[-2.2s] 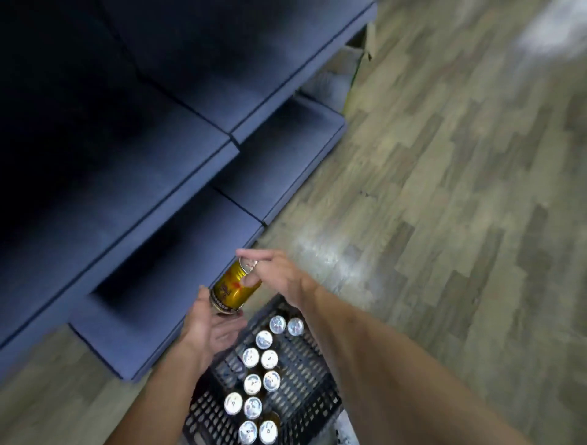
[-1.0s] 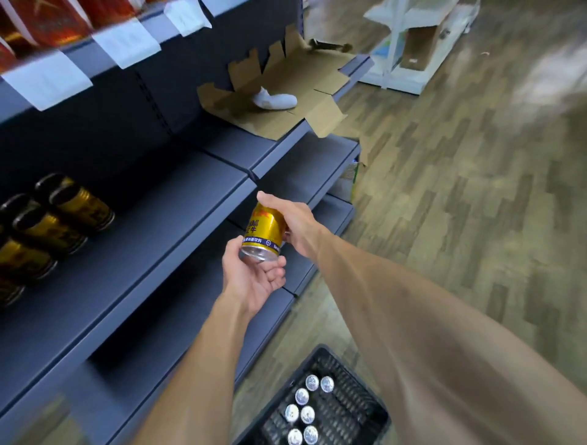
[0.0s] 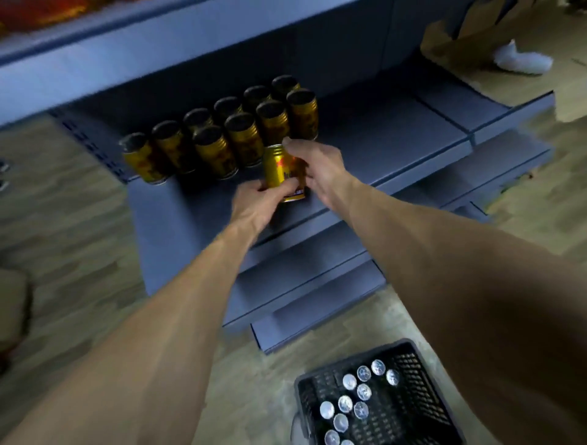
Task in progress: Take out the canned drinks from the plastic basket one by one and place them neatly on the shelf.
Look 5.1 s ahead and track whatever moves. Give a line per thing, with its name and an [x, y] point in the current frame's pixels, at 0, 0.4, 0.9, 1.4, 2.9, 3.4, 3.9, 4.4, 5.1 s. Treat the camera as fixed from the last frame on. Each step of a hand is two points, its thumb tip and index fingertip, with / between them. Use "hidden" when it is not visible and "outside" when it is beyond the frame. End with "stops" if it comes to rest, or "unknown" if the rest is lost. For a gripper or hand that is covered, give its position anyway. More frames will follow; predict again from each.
gold drink can: [283, 172] [198, 192] [174, 168] [174, 165] [182, 171] stops
gold drink can: outside outside outside outside outside outside outside [351, 440] [353, 414]
left hand: [296, 178]/[287, 185] [210, 202]/[196, 197] [189, 182]/[170, 179] [191, 180]/[170, 177] [286, 223]/[278, 213] [365, 371]/[360, 364] [351, 406]/[346, 390] [336, 415]/[335, 399] [340, 420]/[336, 405]
right hand: [284, 148]/[286, 148] [188, 181]/[195, 172] [205, 186]/[197, 185] [217, 182]/[214, 176] [318, 210]/[314, 217] [411, 360]/[410, 353] [376, 410]/[376, 404] outside/[345, 444] [360, 437]/[365, 430]

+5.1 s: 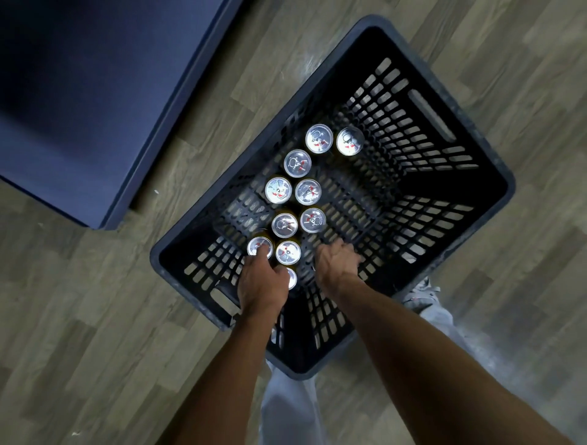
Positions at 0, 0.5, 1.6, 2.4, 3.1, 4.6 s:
gold drink can: [296, 253] [271, 230] hidden hidden hidden hidden
left hand: [279, 265]/[265, 243] [247, 209]/[259, 211] unknown
right hand: [323, 264]/[329, 246] [267, 215]/[269, 193] unknown

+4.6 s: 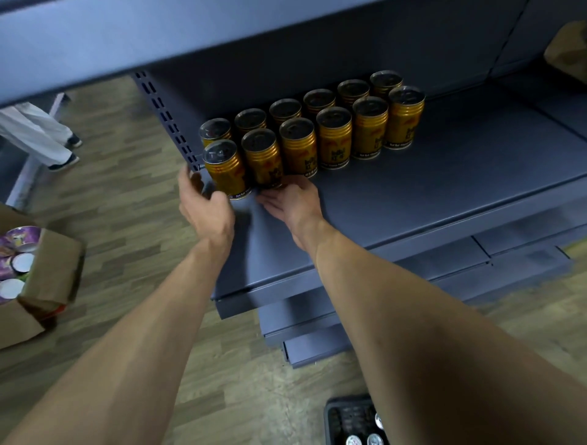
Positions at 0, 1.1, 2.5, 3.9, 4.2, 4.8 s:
gold drink can: [227, 169] [227, 156] [224, 168] stops
left hand: [218, 198]/[193, 167] [245, 159]/[224, 132] [303, 151]/[295, 146] [384, 126]/[369, 104] [375, 127]/[359, 108] [378, 128]/[363, 110]
right hand: [284, 200]/[276, 179] [293, 151]/[301, 137] [351, 136]/[336, 110] [402, 110]/[387, 91] [415, 106]/[405, 92] [417, 136]/[423, 77]

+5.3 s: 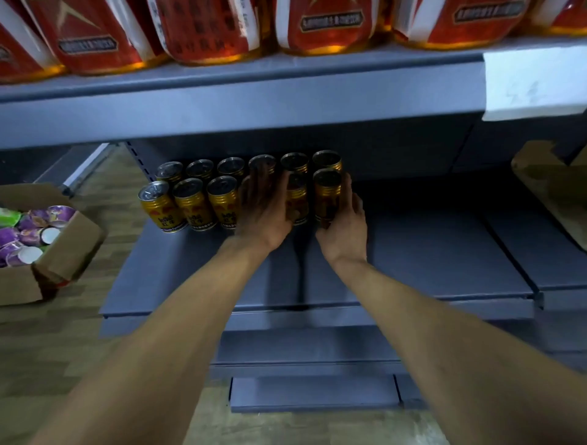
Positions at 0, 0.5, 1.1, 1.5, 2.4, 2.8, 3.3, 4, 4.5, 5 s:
gold drink can: hidden outside outside outside outside outside outside outside [285, 317] [292, 257]
left hand: [293, 207]/[284, 168] [270, 355]/[277, 349] outside outside outside outside outside outside/[255, 405] [267, 316]/[288, 317] [289, 256]/[296, 257]
right hand: [324, 220]/[348, 174] [349, 340]/[349, 339] outside outside outside outside outside [256, 354]/[275, 346] [328, 273]/[316, 279] [306, 231]/[316, 231]

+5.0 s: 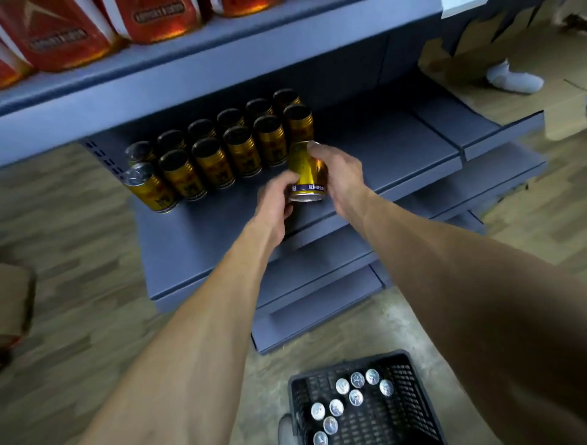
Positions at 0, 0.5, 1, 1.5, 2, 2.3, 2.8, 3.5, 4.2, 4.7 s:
gold drink can: [306, 172] [210, 194] [152, 209] stops
left hand: [300, 174]/[301, 176] [220, 203]/[206, 193] [170, 222]/[141, 212] [170, 221]/[148, 201] [92, 177]/[131, 174] [101, 170]/[147, 168] [123, 180]/[147, 181] [104, 180]/[146, 181] [106, 183]/[142, 182] [125, 184]/[144, 185]
right hand: [306, 150]/[309, 151] [205, 191]/[211, 174] [159, 211]/[158, 189] [157, 212]/[162, 189] [180, 198]/[168, 196] [176, 200]/[162, 200] [174, 206]/[164, 206] [168, 224]/[169, 206] [164, 227]/[172, 209] [160, 227]/[173, 209]

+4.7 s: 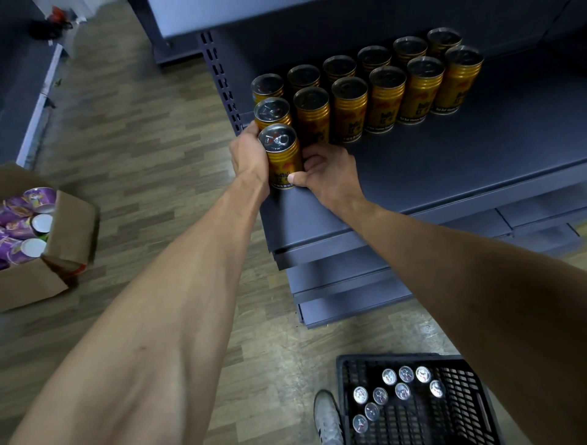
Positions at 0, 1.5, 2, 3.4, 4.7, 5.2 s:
gold drink can: [360, 423] [360, 423] [360, 423] [364, 427] [407, 409] [446, 347]
left hand: [261, 123]/[279, 127] [410, 395]/[383, 362] [383, 422]/[372, 402] [375, 435]/[356, 413] [403, 395]/[406, 404] [445, 336]/[445, 338]
right hand: [288, 179]/[301, 161] [470, 396]/[475, 352] [424, 410]/[423, 389] [397, 428]/[397, 413] [409, 404]/[402, 411] [452, 341]/[452, 351]

